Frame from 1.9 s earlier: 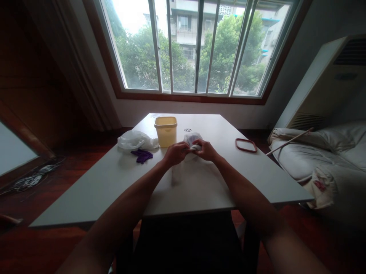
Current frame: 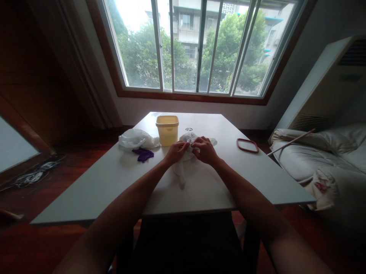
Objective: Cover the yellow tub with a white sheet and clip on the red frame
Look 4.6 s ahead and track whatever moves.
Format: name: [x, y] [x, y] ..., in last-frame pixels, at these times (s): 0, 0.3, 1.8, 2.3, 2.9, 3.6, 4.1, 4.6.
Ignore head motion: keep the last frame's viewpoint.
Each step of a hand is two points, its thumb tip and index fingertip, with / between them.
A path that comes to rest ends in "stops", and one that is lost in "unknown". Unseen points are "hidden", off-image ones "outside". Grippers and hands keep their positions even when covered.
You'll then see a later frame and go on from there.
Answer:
small filled white plastic bag: [189, 141] [189, 140] [199, 146] [198, 140] [197, 141] [220, 128] [232, 130] [231, 131]
yellow plastic tub: [168, 131] [168, 131] [168, 131] [168, 131] [168, 131] [168, 131] [168, 130] [187, 130]
left hand: [190, 143]/[188, 150] [191, 147]/[187, 149] [186, 142]/[187, 142] [193, 152]/[189, 147] [190, 151]/[194, 142] [192, 149]/[194, 141] [162, 132]/[166, 122] [181, 140]/[185, 138]
right hand: [194, 150]/[190, 149] [194, 149]/[192, 148] [208, 137]/[208, 138] [192, 152]/[191, 152] [191, 156]/[190, 140] [214, 133]/[217, 127] [217, 135]/[222, 123] [201, 135]/[203, 129]

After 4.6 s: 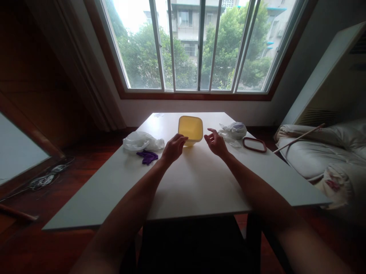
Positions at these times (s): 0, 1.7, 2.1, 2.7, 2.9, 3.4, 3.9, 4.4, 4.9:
yellow plastic tub: [190, 131] [200, 134] [201, 131] stops
purple cloth: [148, 157] hidden [163, 156] [195, 155] [193, 152] [194, 150] [194, 151] [197, 150] [199, 144]
right hand: [205, 136]/[207, 129] [208, 134]/[210, 124] [207, 136]/[211, 123] [193, 151]/[191, 143] [196, 148]/[193, 147] [198, 148]/[196, 146] [198, 149]/[195, 147] [202, 143]/[200, 143] [204, 135]/[202, 134]

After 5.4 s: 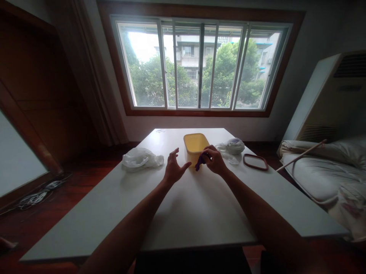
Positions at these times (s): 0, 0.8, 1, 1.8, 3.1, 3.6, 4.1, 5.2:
yellow plastic tub: [196, 148] [189, 154] [189, 156] [196, 160] [201, 165] stops
purple cloth: [201, 160] [202, 172] [201, 172] [196, 168] hidden [197, 171] [199, 173] hidden
left hand: [190, 162]/[178, 149] [190, 172]/[172, 145] [189, 170]/[177, 145] [190, 172]/[188, 150] [197, 179]/[198, 154] [192, 176]/[192, 151] stops
right hand: [204, 155]/[201, 156] [204, 164]/[201, 162] [203, 165]/[200, 164] [199, 172]/[196, 171] [193, 178]/[194, 176] [198, 178]/[195, 181] [203, 179]/[199, 179] unknown

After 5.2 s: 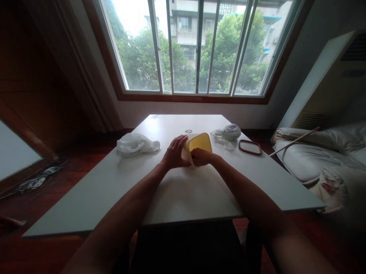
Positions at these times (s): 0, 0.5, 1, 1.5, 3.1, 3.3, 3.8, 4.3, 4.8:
purple cloth: hidden [193, 157] [194, 150] [194, 152] hidden [195, 154] [197, 149] [198, 145] [199, 141]
left hand: [190, 161]/[187, 137] [189, 159]/[184, 135] [192, 161]/[190, 138] [192, 161]/[189, 137] [196, 165]/[195, 141] [192, 161]/[189, 137] stops

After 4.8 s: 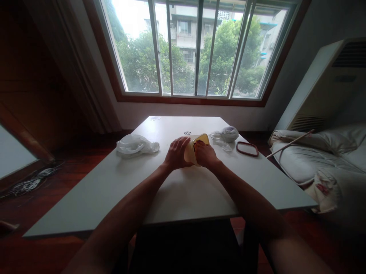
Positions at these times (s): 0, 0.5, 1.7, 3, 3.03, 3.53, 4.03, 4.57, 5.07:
yellow plastic tub: [195, 149] [199, 154] [192, 151] [195, 149] [194, 147] [191, 146] [190, 143] [191, 136] [191, 136]
purple cloth: [198, 144] hidden [196, 142] [227, 144] stops
left hand: [193, 162]/[190, 138] [195, 167]/[194, 145] [194, 161]/[186, 138] [192, 160]/[180, 135] [192, 160]/[180, 135] [192, 159]/[175, 133] [188, 150]/[176, 134] [182, 149]/[180, 137] [173, 151]/[171, 145]
right hand: [195, 155]/[194, 149] [193, 168]/[190, 159] [197, 143]/[194, 135] [221, 144]/[222, 142] [220, 145]/[222, 143] [198, 155]/[197, 141] [196, 152]/[196, 142] [199, 147]/[200, 143] [199, 152]/[198, 153]

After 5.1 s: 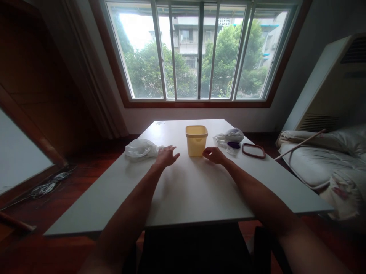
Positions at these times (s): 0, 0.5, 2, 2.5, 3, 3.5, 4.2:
thin white plastic sheet: [142, 148] hidden [200, 155] [193, 163] [196, 168] [202, 150] [221, 156]
right hand: [204, 154]/[203, 155] [202, 159]/[198, 153] [215, 139]/[216, 141] [215, 144]/[216, 146] [207, 162]/[206, 160] [231, 138]/[230, 138] [197, 154]/[193, 146]

